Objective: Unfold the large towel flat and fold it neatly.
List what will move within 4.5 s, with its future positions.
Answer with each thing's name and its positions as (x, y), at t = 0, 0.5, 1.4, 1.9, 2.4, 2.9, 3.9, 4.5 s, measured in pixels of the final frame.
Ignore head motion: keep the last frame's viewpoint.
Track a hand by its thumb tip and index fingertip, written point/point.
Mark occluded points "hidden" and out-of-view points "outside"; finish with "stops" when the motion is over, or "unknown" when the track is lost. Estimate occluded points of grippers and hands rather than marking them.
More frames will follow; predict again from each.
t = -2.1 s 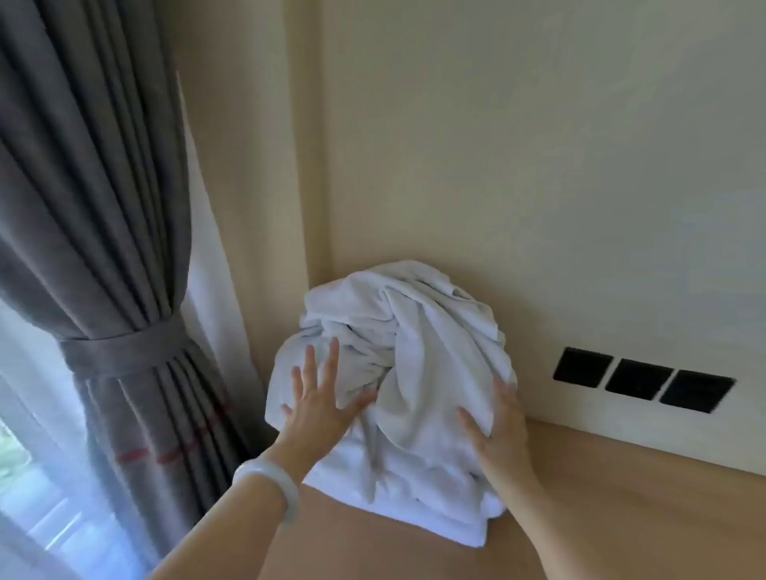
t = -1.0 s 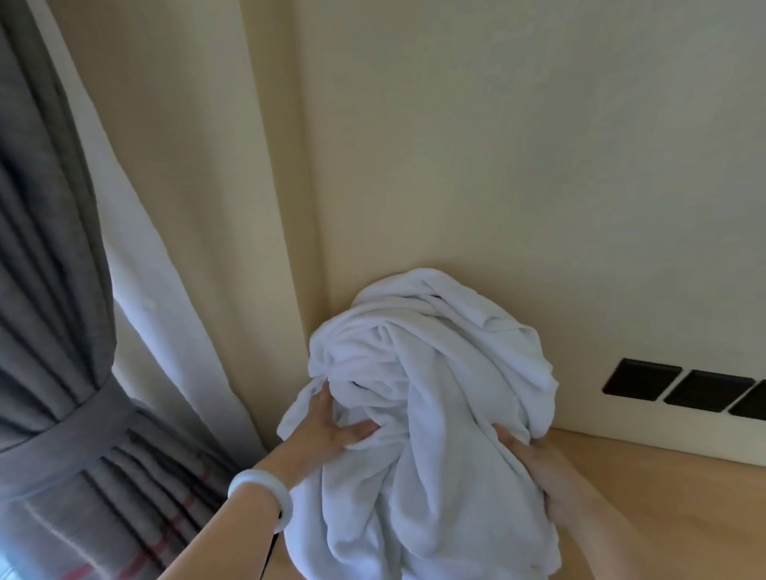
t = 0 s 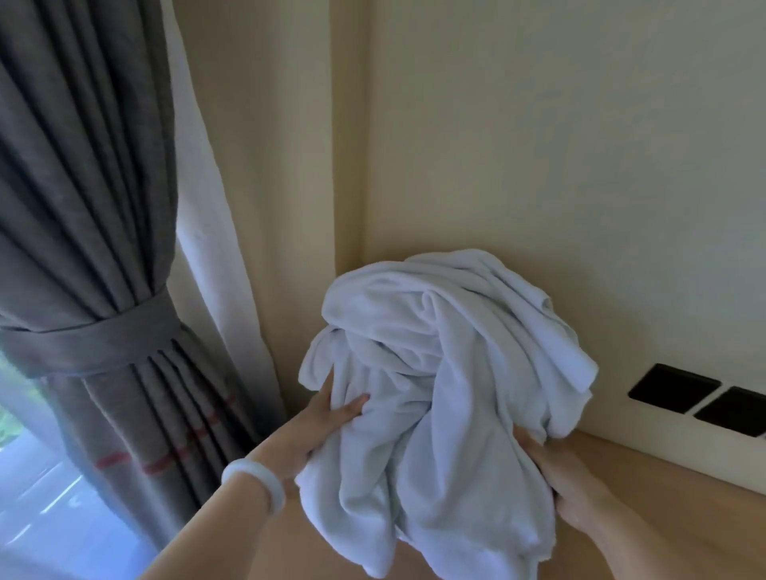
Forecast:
bundle of white towels: (443, 407) (447, 418) outside outside (754, 542) (703, 507) (751, 561) (745, 565)
small crumpled white towel: hidden hidden (452, 435) (452, 435) (452, 435) (461, 423) (566, 441) (639, 463)
left hand: (374, 394)/(354, 364) (375, 400)/(360, 371) (737, 489)/(679, 451) outside/(695, 414) (640, 486)/(603, 407) (488, 449)/(467, 391) (574, 448)/(541, 410) (757, 492)/outside
right hand: (506, 433)/(493, 423) (511, 419)/(512, 416) outside outside outside (627, 540)/(634, 440) (735, 526)/(734, 447) outside

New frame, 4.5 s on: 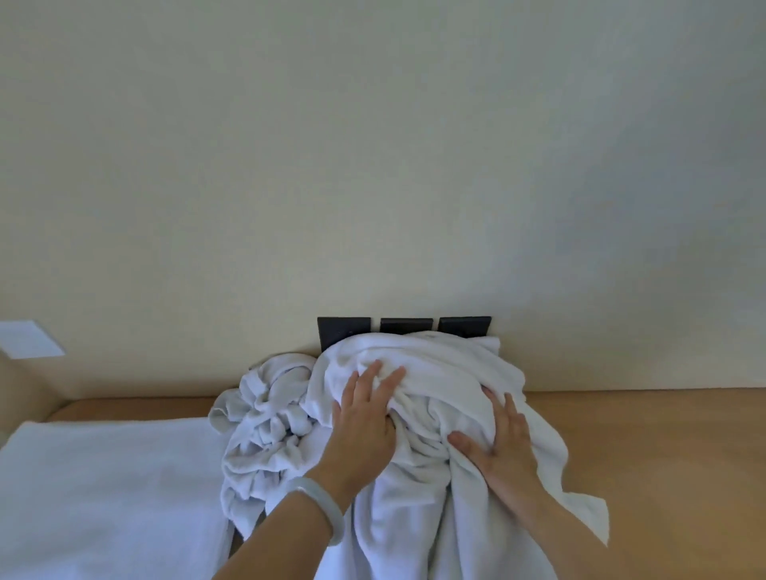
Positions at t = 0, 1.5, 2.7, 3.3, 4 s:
large white towel: hidden (734, 483) outside outside outside
bundle of white towels: (437, 460) (330, 483) stops
left hand: (378, 412)/(401, 365) (653, 504)/(623, 457) (677, 478)/(664, 467) (753, 542)/(755, 540) (721, 463)/(729, 463)
right hand: (452, 435)/(487, 383) (750, 534)/(720, 469) outside outside outside/(765, 426)

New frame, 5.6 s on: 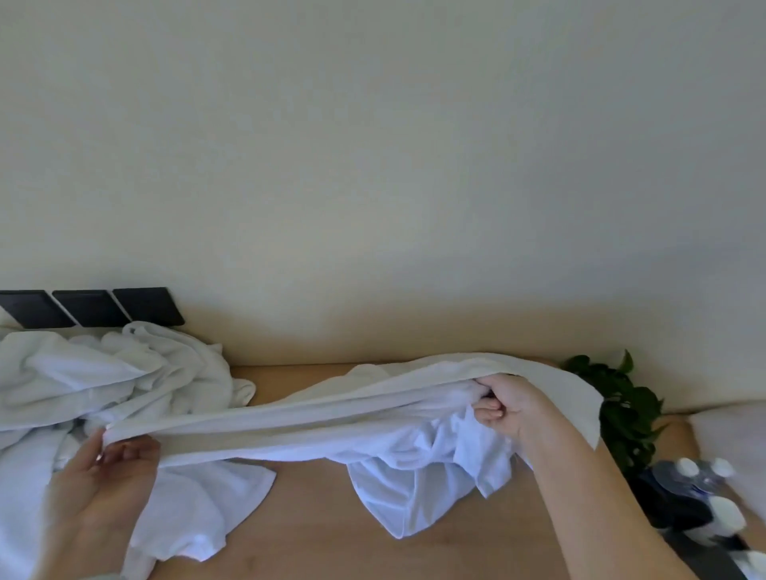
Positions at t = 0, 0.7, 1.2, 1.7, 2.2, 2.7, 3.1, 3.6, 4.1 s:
large white towel: (407, 421) (415, 435) (407, 448) (430, 444) (459, 403) (416, 385) (390, 446) (391, 441) (398, 429)
left hand: (118, 413)/(101, 447) (175, 488)/(177, 485) (415, 406)/(412, 389) (440, 407)/(436, 391) (483, 289)/(478, 310) (410, 301)/(424, 318) (380, 351)/(354, 374) (383, 323)/(393, 343) (374, 341)/(379, 336)
right hand: (465, 381)/(481, 383) (538, 379)/(522, 378) (459, 411)/(492, 367) (492, 420)/(507, 401) (540, 316)/(534, 318) (411, 308)/(417, 314) (391, 353)/(396, 363) (385, 344)/(393, 357) (401, 334)/(397, 327)

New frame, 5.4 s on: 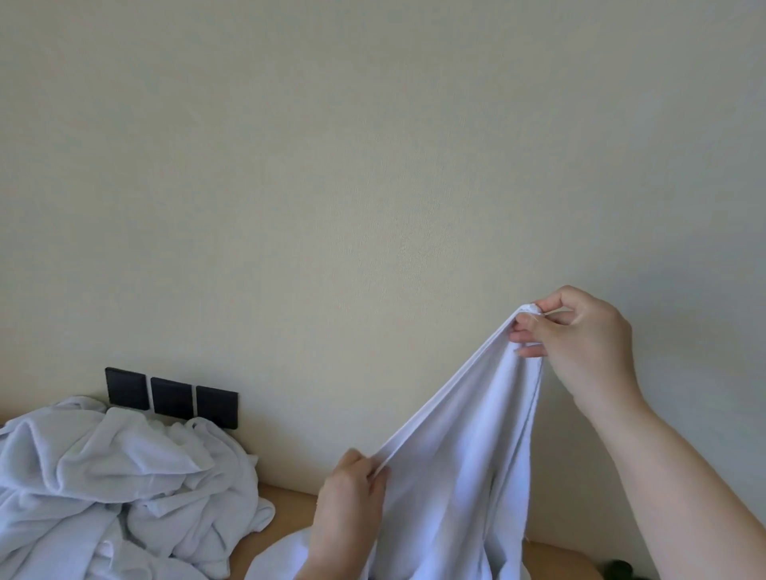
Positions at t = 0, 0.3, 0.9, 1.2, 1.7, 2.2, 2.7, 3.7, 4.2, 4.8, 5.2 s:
large white towel: (461, 478) (463, 493) (500, 220) (547, 99) (529, 88) (512, 140) (407, 463) outside outside outside outside
left hand: (381, 472)/(377, 484) (347, 512)/(340, 506) (388, 52)/(393, 61) outside outside outside (300, 361)/(315, 366) outside outside outside outside
right hand: (526, 316)/(533, 323) (573, 325)/(582, 327) (745, 178)/outside outside outside (752, 65)/(764, 64) (626, 430)/(639, 426) outside outside outside outside

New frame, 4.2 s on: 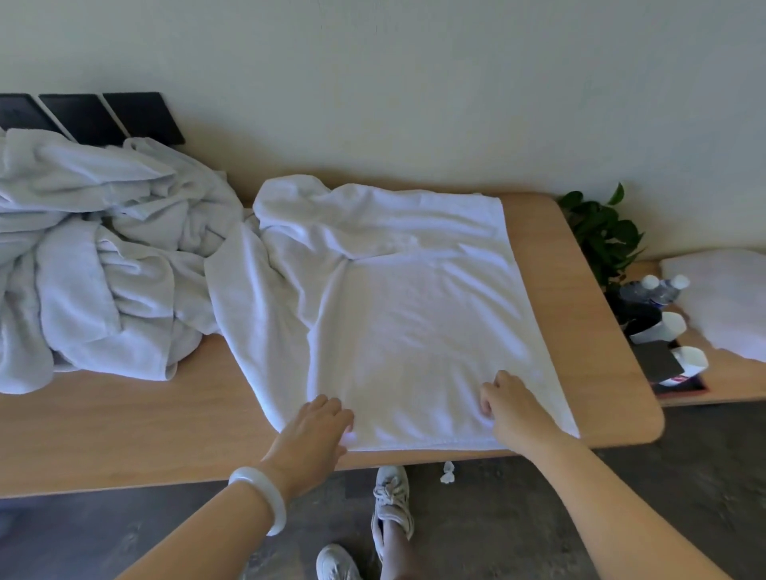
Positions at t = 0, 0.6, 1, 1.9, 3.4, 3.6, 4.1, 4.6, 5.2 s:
large white towel: (383, 311) (381, 312) (380, 310) (389, 319) (418, 306) (414, 310) (421, 315) (399, 323) (407, 320)
left hand: (352, 448)/(355, 426) (431, 429)/(439, 421) (420, 431)/(435, 428) (365, 392)/(365, 378) (251, 378)/(240, 397) (227, 396)/(244, 393) (240, 398)/(242, 393) (239, 449)/(224, 412) (229, 371)/(224, 382)
right hand: (500, 412)/(488, 411) (497, 431)/(498, 433) (500, 432)/(502, 439) (413, 351)/(413, 336) (406, 368)/(404, 335) (404, 370)/(404, 337) (388, 369)/(390, 346) (366, 383)/(373, 350) (368, 384)/(375, 350)

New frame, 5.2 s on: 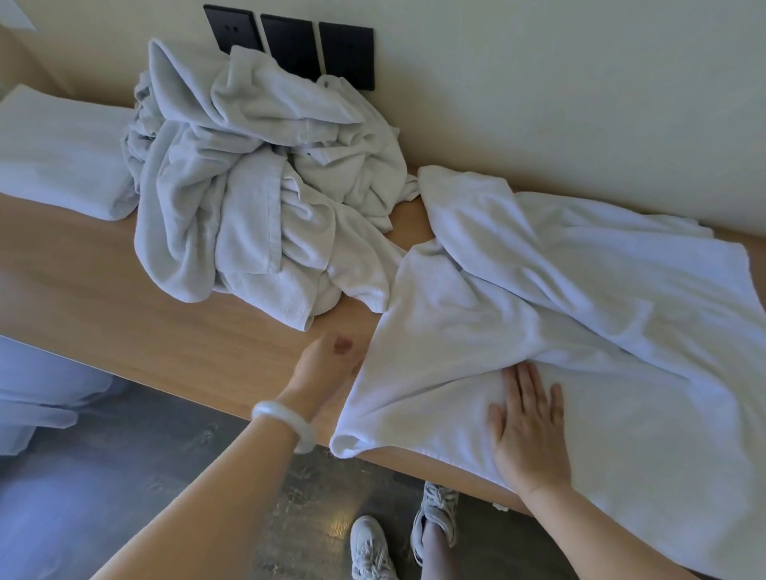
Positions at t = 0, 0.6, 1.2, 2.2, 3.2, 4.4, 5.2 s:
large white towel: (569, 353) (559, 351) (557, 356) (580, 322) (516, 289) (540, 306) (559, 324)
bundle of white towels: (266, 179) (266, 179) (266, 179) (266, 179) (238, 141) (269, 154) (269, 154)
left hand: (366, 345)/(355, 353) (369, 307)/(343, 308) (452, 387)/(449, 358) (463, 306)/(429, 266) (334, 228)/(329, 200) (364, 225)/(365, 249) (442, 354)/(429, 274)
right hand: (500, 408)/(513, 370) (488, 429)/(492, 388) (522, 402)/(512, 383) (536, 342)/(553, 309) (432, 309)/(461, 283) (536, 340)/(564, 295) (589, 364)/(637, 323)

